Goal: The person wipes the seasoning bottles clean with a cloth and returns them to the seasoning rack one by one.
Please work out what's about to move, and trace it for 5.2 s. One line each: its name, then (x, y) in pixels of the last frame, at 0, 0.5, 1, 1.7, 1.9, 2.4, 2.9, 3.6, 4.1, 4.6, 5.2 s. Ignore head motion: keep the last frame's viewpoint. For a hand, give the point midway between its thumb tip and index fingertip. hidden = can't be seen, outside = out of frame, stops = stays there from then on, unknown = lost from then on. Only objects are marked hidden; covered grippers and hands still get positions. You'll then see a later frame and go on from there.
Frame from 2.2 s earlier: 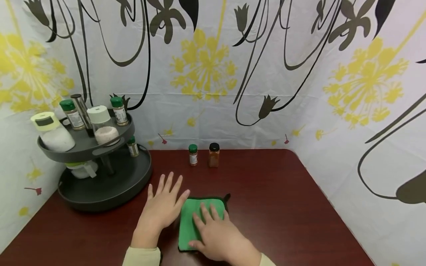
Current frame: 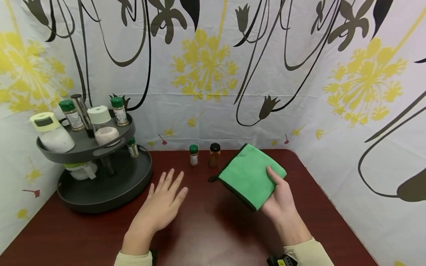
green cleaning cloth: (252, 177) (254, 178) (264, 181) (260, 184) (259, 182) (257, 178) (228, 153) (209, 173) (212, 167) (207, 175) (205, 175)
black-lidded jar of orange spice: (214, 155) (214, 155) (214, 155) (216, 154) (218, 155) (221, 157) (222, 180) (214, 183) (208, 185) (205, 188) (201, 192)
left hand: (190, 180) (215, 174) (217, 157) (219, 153) (219, 153) (223, 153) (227, 173) (216, 190) (213, 176) (217, 189) (210, 183)
right hand: (268, 164) (270, 167) (279, 170) (276, 173) (274, 172) (271, 166) (231, 159) (210, 178) (212, 167) (206, 178) (211, 177)

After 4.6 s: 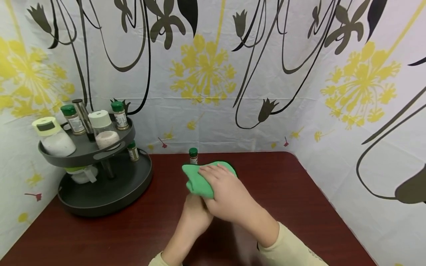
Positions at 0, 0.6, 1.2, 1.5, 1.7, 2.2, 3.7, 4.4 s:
green cleaning cloth: (205, 177) (203, 178) (200, 176) (204, 175) (199, 182) (199, 179) (207, 176) (219, 176)
left hand: (216, 192) (209, 185) (211, 187) (204, 181) (200, 186) (211, 192) (210, 187) (207, 180)
right hand: (204, 180) (210, 179) (201, 174) (206, 176) (206, 188) (193, 183) (205, 178) (219, 181)

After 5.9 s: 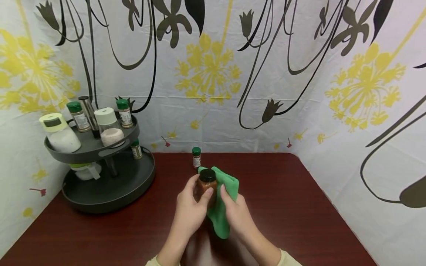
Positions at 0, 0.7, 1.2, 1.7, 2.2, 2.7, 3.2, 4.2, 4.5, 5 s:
green cleaning cloth: (222, 198) (223, 188) (225, 196) (226, 186) (224, 193) (225, 187) (225, 196) (223, 207) (220, 207) (227, 193)
right hand: (221, 188) (225, 186) (226, 184) (228, 183) (227, 180) (227, 186) (227, 183) (223, 196) (220, 198) (230, 181)

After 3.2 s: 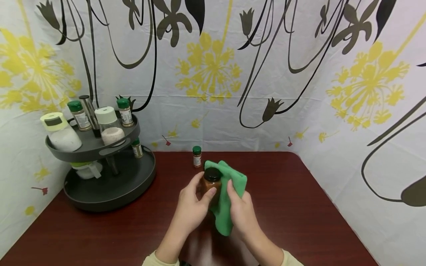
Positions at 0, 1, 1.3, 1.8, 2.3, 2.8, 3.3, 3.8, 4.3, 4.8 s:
green cleaning cloth: (226, 194) (223, 205) (220, 206) (227, 192) (225, 189) (228, 185) (223, 194) (231, 179) (221, 205) (238, 177)
right hand: (228, 182) (223, 194) (220, 196) (230, 180) (224, 187) (231, 178) (223, 189) (237, 175) (222, 196) (243, 173)

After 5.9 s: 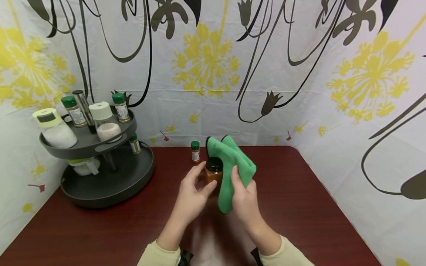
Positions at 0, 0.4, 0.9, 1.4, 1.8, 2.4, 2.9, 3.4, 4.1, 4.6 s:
green cleaning cloth: (230, 169) (221, 197) (232, 163) (224, 184) (221, 194) (228, 173) (228, 166) (220, 183) (226, 171) (219, 191)
black-lidded jar of orange spice: (214, 174) (207, 172) (212, 172) (209, 171) (207, 170) (209, 173) (202, 173) (204, 170) (208, 174) (203, 173)
right hand: (234, 170) (219, 184) (236, 160) (224, 180) (219, 184) (231, 167) (234, 159) (217, 182) (227, 169) (216, 186)

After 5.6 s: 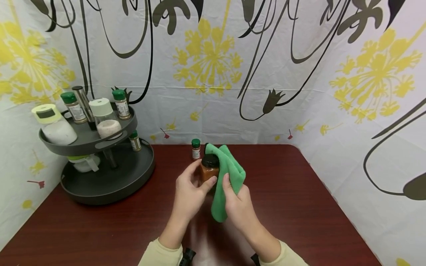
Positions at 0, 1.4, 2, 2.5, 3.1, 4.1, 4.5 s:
green cleaning cloth: (225, 177) (220, 196) (229, 172) (221, 197) (226, 177) (225, 180) (220, 199)
right hand: (224, 179) (220, 184) (231, 168) (221, 183) (227, 173) (225, 177) (220, 186)

